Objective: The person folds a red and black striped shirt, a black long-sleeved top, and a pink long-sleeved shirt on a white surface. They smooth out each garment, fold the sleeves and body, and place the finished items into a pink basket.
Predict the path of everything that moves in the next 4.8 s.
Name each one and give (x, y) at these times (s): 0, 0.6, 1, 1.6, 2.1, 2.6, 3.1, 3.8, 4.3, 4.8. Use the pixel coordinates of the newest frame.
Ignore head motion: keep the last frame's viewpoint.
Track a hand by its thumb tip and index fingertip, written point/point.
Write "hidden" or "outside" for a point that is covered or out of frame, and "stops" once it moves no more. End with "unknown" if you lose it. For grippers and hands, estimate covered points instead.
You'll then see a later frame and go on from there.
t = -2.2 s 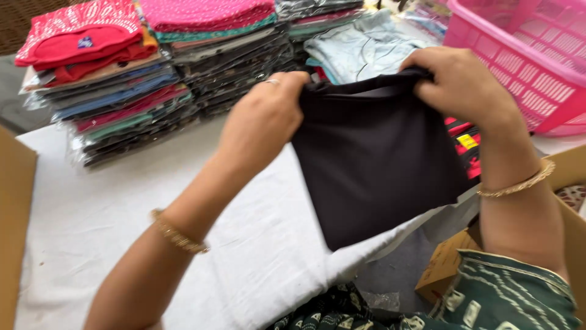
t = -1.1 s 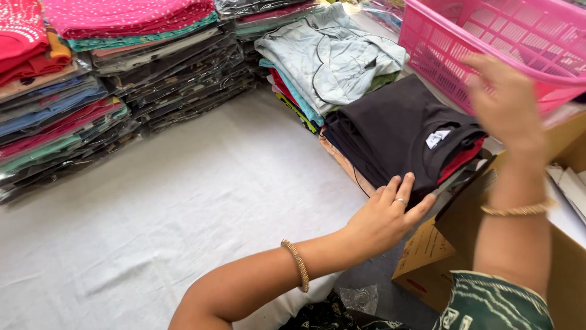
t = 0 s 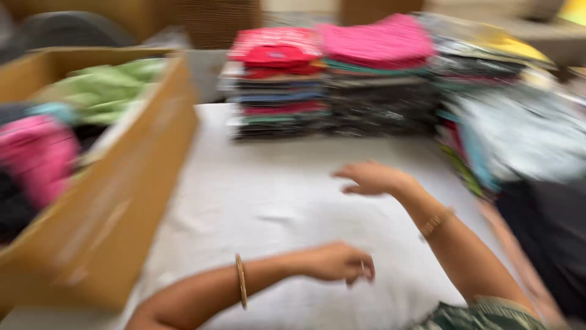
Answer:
pink shirt: (37, 156) (56, 140) (129, 53) (401, 175) (401, 164) (298, 204) (293, 201) (322, 193) (309, 201) (318, 196)
left hand: (365, 272)/(369, 275) (37, 107)/(36, 102) outside (370, 190)/(360, 137) (282, 118)/(282, 102) (274, 177)/(267, 156) (282, 188)/(276, 172) (263, 182)/(257, 171) (235, 157)/(232, 159) (235, 157)/(233, 158)
right hand: (343, 193)/(332, 174) (291, 218)/(284, 203) (300, 209)/(292, 185) (453, 107)/(444, 113) (578, 109)/(559, 117) (368, 155)/(369, 140) (341, 196)/(343, 188) (457, 129)/(453, 121) (324, 214)/(322, 192) (421, 153)/(418, 156)

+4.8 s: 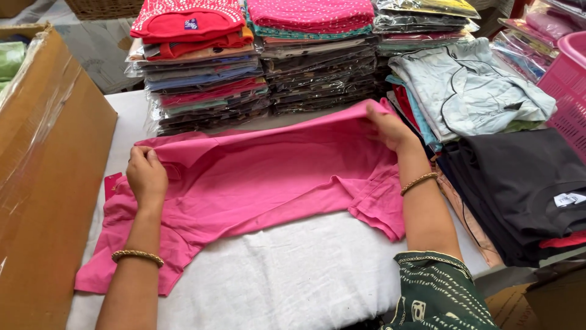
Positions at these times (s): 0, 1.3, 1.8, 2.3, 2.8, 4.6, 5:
pink shirt: (261, 179) (286, 158) (267, 198) (265, 191) (262, 189) (286, 191) (283, 179)
left hand: (153, 150)/(151, 151) outside (183, 139)/(166, 137) (185, 147)/(177, 153) (208, 227)/(204, 200) (56, 229)/(55, 211) (24, 154)/(58, 137)
right hand: (360, 114)/(358, 115) (467, 69)/(466, 58) (347, 106)/(353, 111) (344, 128)/(350, 115) (358, 181)/(348, 163) unknown

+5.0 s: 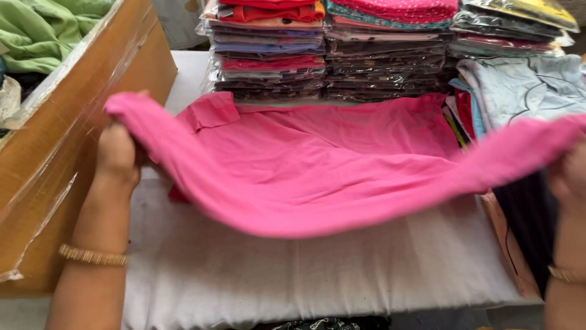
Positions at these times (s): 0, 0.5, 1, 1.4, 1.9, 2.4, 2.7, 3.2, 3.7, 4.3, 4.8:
pink shirt: (320, 179) (345, 165) (356, 202) (360, 196) (349, 198) (343, 195) (339, 187) (339, 193) (342, 221) (333, 204) (338, 203)
left hand: (116, 103)/(143, 95) (172, 180)/(175, 153) (210, 192)/(208, 173) (301, 161)/(307, 151) (264, 152)/(262, 135) (250, 123)/(239, 114) (241, 112)/(238, 107) (207, 105)/(209, 99) (189, 166)/(191, 161) (199, 127)/(206, 123) (234, 127)/(236, 118)

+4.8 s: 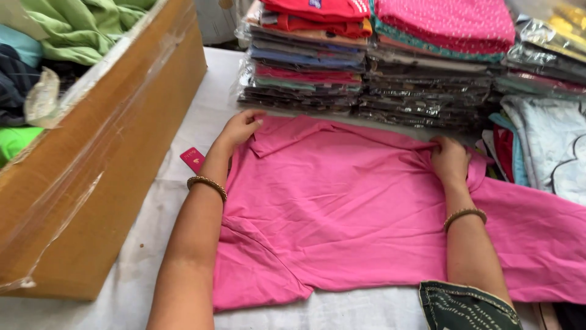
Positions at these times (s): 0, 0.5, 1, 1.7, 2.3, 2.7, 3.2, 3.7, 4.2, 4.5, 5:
pink shirt: (357, 211) (356, 209) (356, 222) (351, 220) (361, 228) (357, 221) (352, 210) (352, 214) (364, 208) (373, 211) (367, 211)
left hand: (261, 120)/(263, 110) (253, 116)/(254, 105) (240, 130)/(247, 125) (230, 143)/(240, 133) (295, 171)/(299, 147) (239, 142)/(231, 129) (232, 127)/(237, 119) (264, 145)/(266, 130) (273, 147)/(275, 132) (259, 145)/(269, 142) (258, 141)/(271, 138)
right hand: (436, 145)/(432, 139) (446, 132)/(445, 134) (471, 171)/(458, 159) (404, 201)/(396, 185) (324, 175)/(327, 153) (406, 161)/(412, 151) (398, 153)/(410, 143) (364, 168)/(363, 148) (273, 168)/(265, 161) (294, 135)/(293, 127) (290, 143)/(291, 138)

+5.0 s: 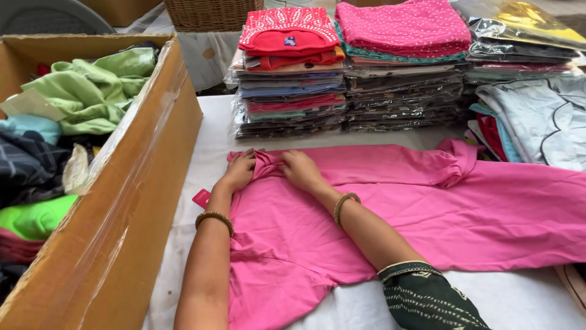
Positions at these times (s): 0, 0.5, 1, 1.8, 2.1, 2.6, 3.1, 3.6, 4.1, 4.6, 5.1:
pink shirt: (366, 211) (362, 216) (361, 215) (369, 211) (372, 208) (372, 208) (367, 210) (373, 203) (369, 220) (372, 221) (352, 196)
left hand: (254, 168)/(265, 164) (261, 158)/(268, 156) (268, 176)/(267, 157) (258, 166)/(252, 150) (260, 167)/(253, 150) (262, 166)/(256, 149) (259, 167)/(252, 150) (268, 160)/(261, 144) outside/(289, 272) (224, 300)/(234, 291) (238, 178)/(232, 166)
right hand: (281, 163)/(282, 159) (319, 188)/(313, 182) (335, 194)/(330, 175) (328, 196)/(324, 176) (329, 193)/(325, 174) (332, 193)/(328, 173) (358, 169)/(364, 154) (399, 154)/(407, 140) (404, 309)/(369, 262) (477, 267)/(468, 253) (421, 198)/(420, 193)

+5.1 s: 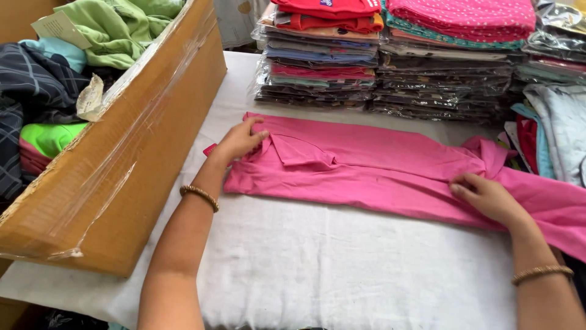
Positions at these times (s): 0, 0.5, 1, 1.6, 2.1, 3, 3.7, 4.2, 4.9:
pink shirt: (380, 174) (385, 174) (385, 169) (393, 181) (379, 176) (375, 175) (372, 173) (373, 174) (379, 177)
left hand: (266, 133)/(262, 120) (261, 127)/(261, 113) (249, 168)/(250, 147) (249, 187)/(259, 180) (238, 184)/(243, 164) (257, 159)/(239, 145) (232, 207)/(233, 202) (218, 184)/(214, 181) (286, 144)/(275, 128)
right hand: (453, 192)/(452, 187) (472, 192)/(469, 191) (474, 202)/(471, 201) (480, 218)/(484, 221) (477, 222)/(480, 217) (471, 220)/(476, 216) (472, 221)/(476, 215) (473, 222)/(478, 216) (461, 218)/(469, 216)

